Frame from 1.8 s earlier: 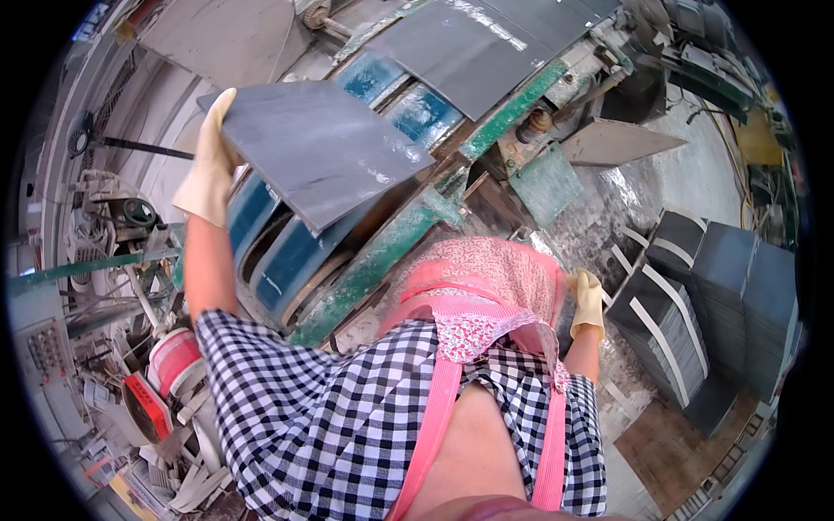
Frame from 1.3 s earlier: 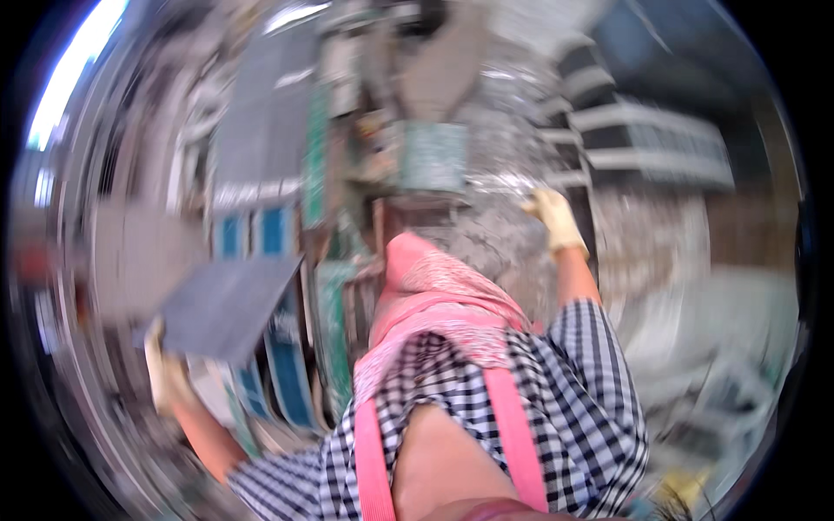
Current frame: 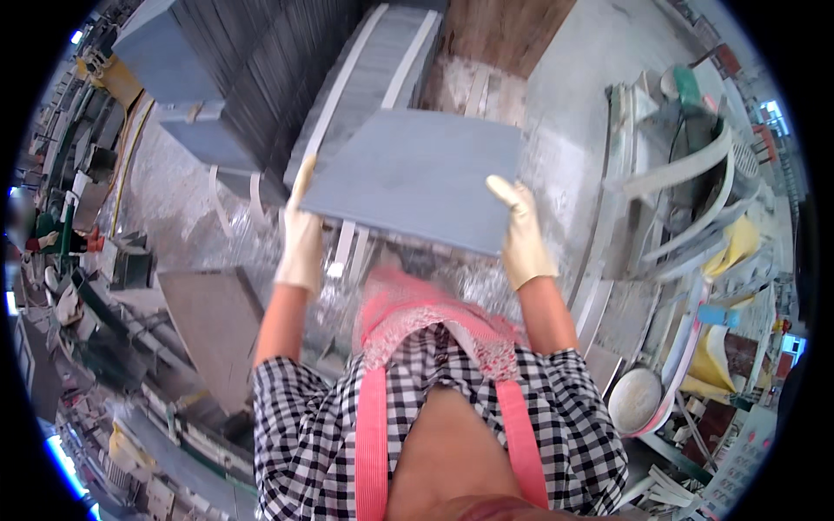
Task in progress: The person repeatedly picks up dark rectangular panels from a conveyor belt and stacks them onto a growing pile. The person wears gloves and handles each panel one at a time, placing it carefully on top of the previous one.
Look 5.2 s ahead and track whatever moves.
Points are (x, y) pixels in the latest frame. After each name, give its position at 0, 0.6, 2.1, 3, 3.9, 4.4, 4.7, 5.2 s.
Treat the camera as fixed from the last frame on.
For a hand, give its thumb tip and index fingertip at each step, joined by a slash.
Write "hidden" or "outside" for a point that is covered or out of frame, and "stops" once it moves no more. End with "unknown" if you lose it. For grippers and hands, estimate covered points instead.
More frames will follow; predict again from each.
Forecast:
dark gray rectangular panel: (417, 178) (375, 67) outside outside stops
left hand: (325, 188)/(322, 166) (338, 76)/(349, 71) outside (260, 282)/(274, 286) (307, 503)/(312, 491) outside outside outside
right hand: (494, 185)/(481, 171) (428, 43)/(416, 46) outside (506, 160)/(504, 168) (418, 234)/(421, 239) (408, 262)/(410, 261) (375, 305)/(377, 304) (366, 317)/(370, 315)

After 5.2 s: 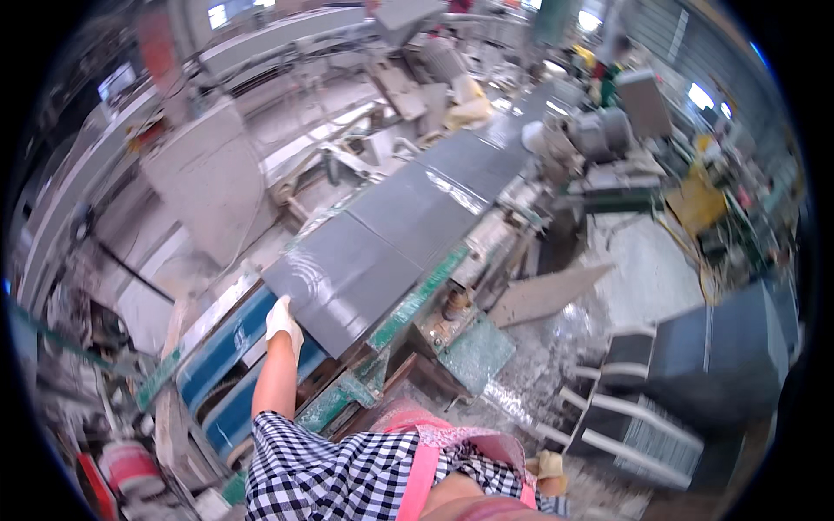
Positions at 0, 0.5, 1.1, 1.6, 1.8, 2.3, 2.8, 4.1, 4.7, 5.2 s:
dark gray rectangular panel: (341, 280) (351, 253) (376, 258) (625, 432) outside (655, 510) (691, 471) (715, 473) (718, 488) hidden
left hand: (283, 290)/(290, 290) (294, 230)/(301, 234) (354, 211)/(357, 215) (619, 420)/(622, 406) (624, 519)/outside (664, 473)/(668, 470) (673, 453)/(678, 452) (728, 454)/(729, 459) (594, 377)/(585, 382) (571, 381)/(565, 393)
right hand: (540, 455)/(535, 456) (536, 403)/(533, 406) (550, 425)/(546, 429) outside/(586, 516) outside outside (694, 496)/(694, 492) (702, 503)/(702, 493) outside (645, 465)/(641, 465)

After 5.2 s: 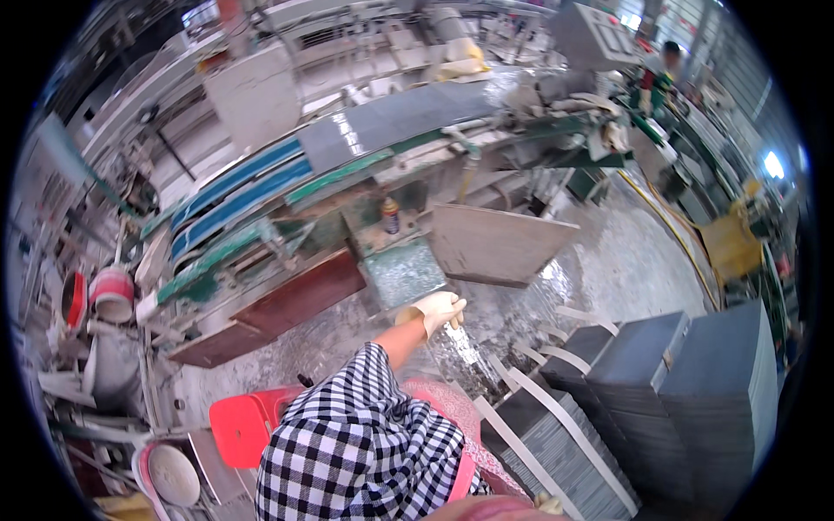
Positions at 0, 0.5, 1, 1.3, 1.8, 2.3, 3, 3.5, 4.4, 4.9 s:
dark gray rectangular panel: (345, 137) (345, 137) (345, 137) (345, 137) (345, 137) (345, 137) (345, 137) (345, 137) (340, 157) (319, 146)
left hand: (462, 304)/(457, 319) (329, 281)/(331, 295) (304, 227)/(316, 237) (302, 195)/(302, 182) (305, 193)/(300, 182) (310, 195)/(301, 183) (307, 198)/(301, 187) (302, 191)/(299, 184) (313, 171)/(314, 177) (292, 148)/(302, 155)
right hand: (561, 485)/(560, 485) (497, 442)/(493, 442) (478, 362)/(478, 362) (456, 299)/(460, 300) (409, 241)/(415, 245) (394, 234)/(402, 235) (442, 302)/(450, 301) (437, 310)/(445, 311) (445, 382)/(454, 385) (441, 352)/(448, 352)

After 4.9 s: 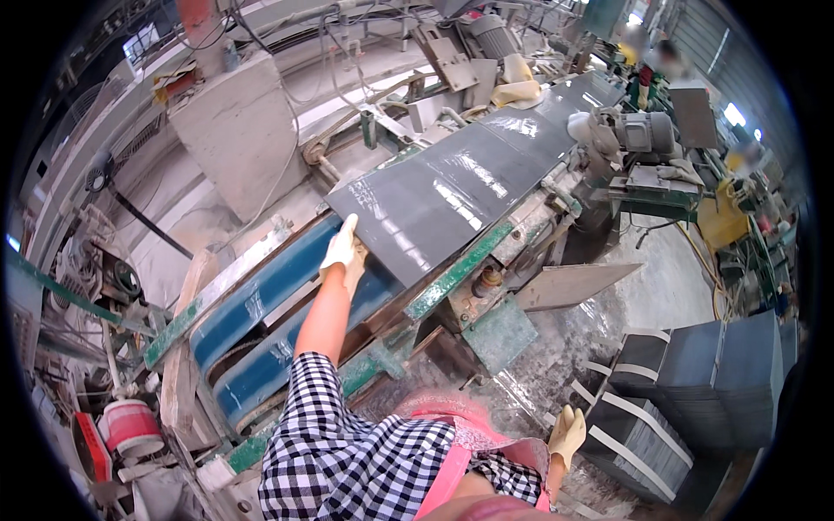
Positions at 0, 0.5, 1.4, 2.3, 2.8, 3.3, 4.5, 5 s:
dark gray rectangular panel: (407, 219) (407, 255) (565, 324) outside (661, 502) (693, 480) (699, 484) (706, 482)
left hand: (353, 218)/(364, 224) (383, 275)/(385, 262) (497, 344)/(495, 356) outside (659, 505)/(662, 506) (697, 469)/(695, 468) (709, 474)/(708, 480) (647, 422)/(643, 422)
right hand: (582, 413)/(577, 407) (511, 293)/(482, 294) (567, 367)/(573, 352) outside outside (685, 507)/(684, 499) (685, 513)/(688, 501) outside

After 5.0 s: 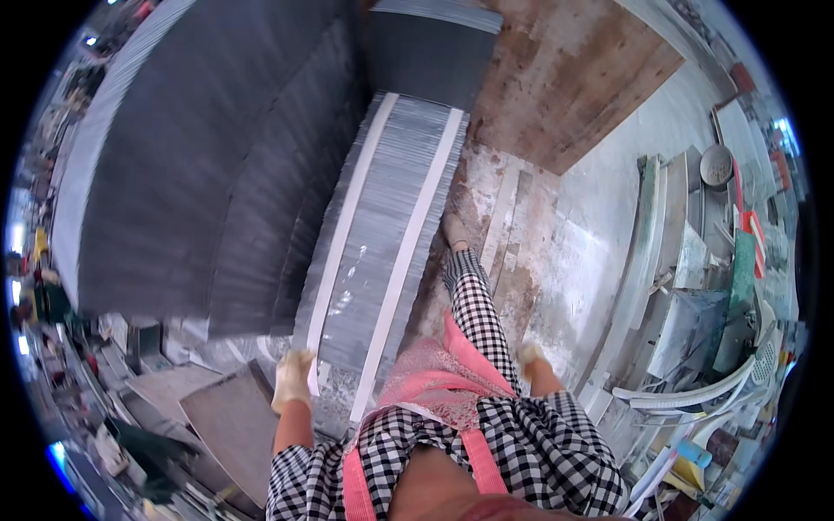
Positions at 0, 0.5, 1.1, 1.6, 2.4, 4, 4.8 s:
dark gray rectangular panel: outside outside outside outside outside outside (438, 464)
left hand: (304, 353)/(308, 350) (286, 402)/(296, 400) (309, 433)/(315, 431) (297, 507)/(297, 501) outside outside (378, 502)/(405, 506)
right hand: (517, 338)/(517, 341) (513, 370)/(508, 368) (480, 371)/(480, 362) (487, 399)/(490, 394) (363, 442)/(359, 424) (395, 439)/(394, 426) (498, 470)/(480, 458)

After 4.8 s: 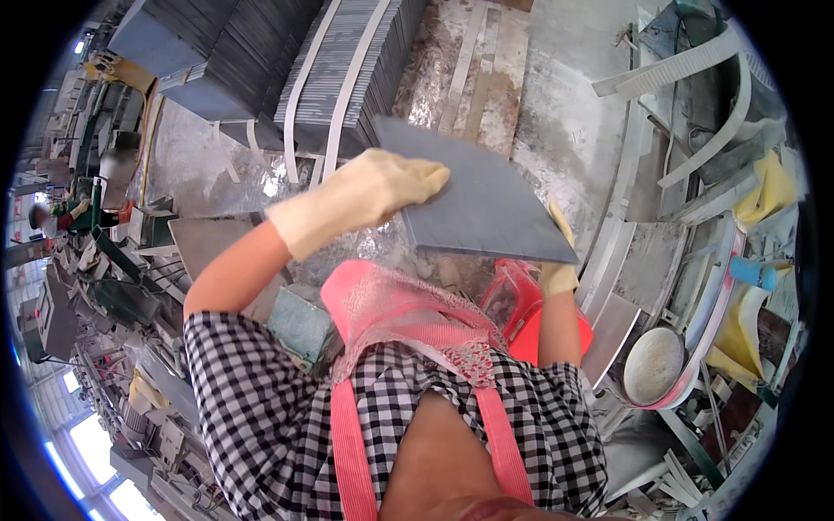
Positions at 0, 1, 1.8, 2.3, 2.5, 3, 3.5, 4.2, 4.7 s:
dark gray rectangular panel: (476, 198) (357, 18) outside outside outside outside stops
left hand: (397, 198)/(438, 175) (308, 41)/(319, 31) outside outside outside (305, 108)/(301, 123) (303, 194)/(308, 197) (321, 222)/(328, 224) (328, 312)/(327, 307)
right hand: (552, 204)/(526, 195) outside outside outside outside (519, 113)/(526, 121) (532, 149)/(527, 155) (546, 166)/(540, 171) (525, 172)/(521, 176)

